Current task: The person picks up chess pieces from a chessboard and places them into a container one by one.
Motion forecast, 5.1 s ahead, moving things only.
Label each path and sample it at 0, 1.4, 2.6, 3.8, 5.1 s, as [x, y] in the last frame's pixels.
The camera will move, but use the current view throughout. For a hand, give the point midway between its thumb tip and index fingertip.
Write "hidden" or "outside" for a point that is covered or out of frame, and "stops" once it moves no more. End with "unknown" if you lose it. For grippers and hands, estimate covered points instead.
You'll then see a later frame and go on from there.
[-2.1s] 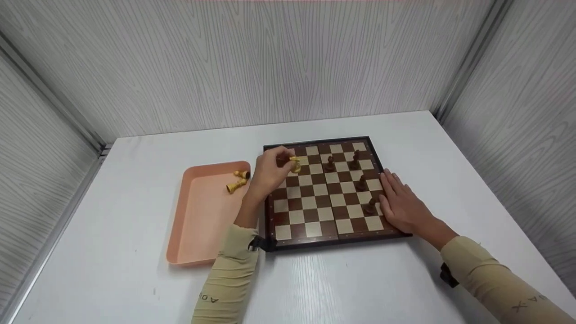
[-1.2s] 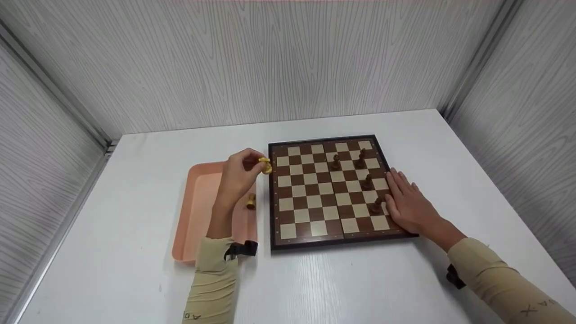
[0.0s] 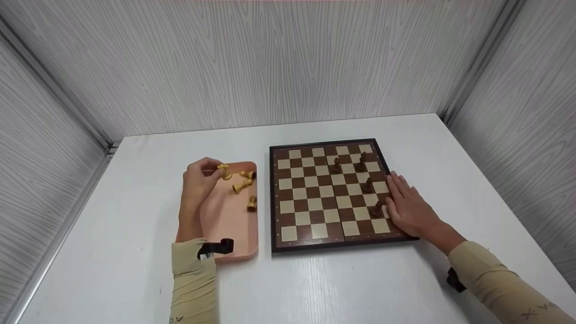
yellow chess piece: [224, 171] hidden [208, 182] stops
left hand: [220, 164] [240, 161] [295, 161] [321, 157] [334, 157]

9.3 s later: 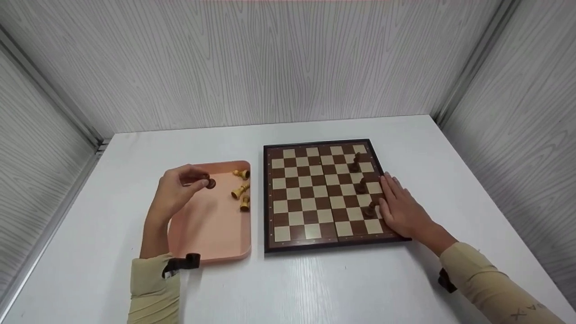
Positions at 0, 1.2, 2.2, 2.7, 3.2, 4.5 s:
dark brown chess pawn: [210, 183] [204, 195] stops
left hand: [205, 174] [216, 174] [281, 167] [304, 161] [317, 157] [347, 152]

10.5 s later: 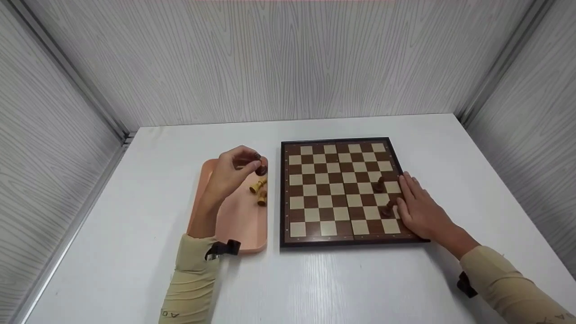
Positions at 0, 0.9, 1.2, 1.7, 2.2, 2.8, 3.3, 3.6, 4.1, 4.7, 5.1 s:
tall dark brown chess piece: [259, 167] [242, 172] [240, 175] [239, 180] hidden hidden [238, 172] stops
left hand: [256, 157] [238, 161] [237, 165] [237, 165] [247, 161] [266, 161] [283, 161] [290, 162] [310, 163] [341, 167] [354, 167]

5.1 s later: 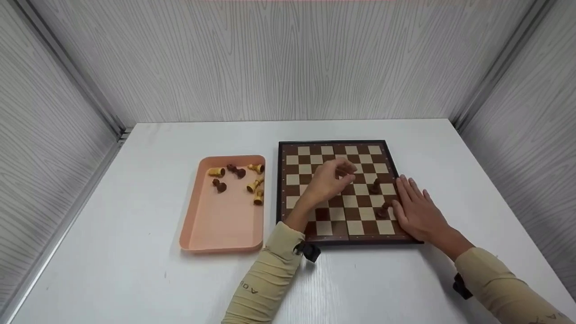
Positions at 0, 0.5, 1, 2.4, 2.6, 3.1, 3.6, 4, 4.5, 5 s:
dark brown chess piece: [375, 185] [375, 185] [375, 185] [374, 186] [373, 187] [364, 187] [358, 183] [352, 183] [341, 181] [323, 181]
left hand: [351, 169] [361, 172] [368, 174] [376, 175] [374, 175] [365, 176] [358, 171] [354, 173] [343, 172] [324, 171]

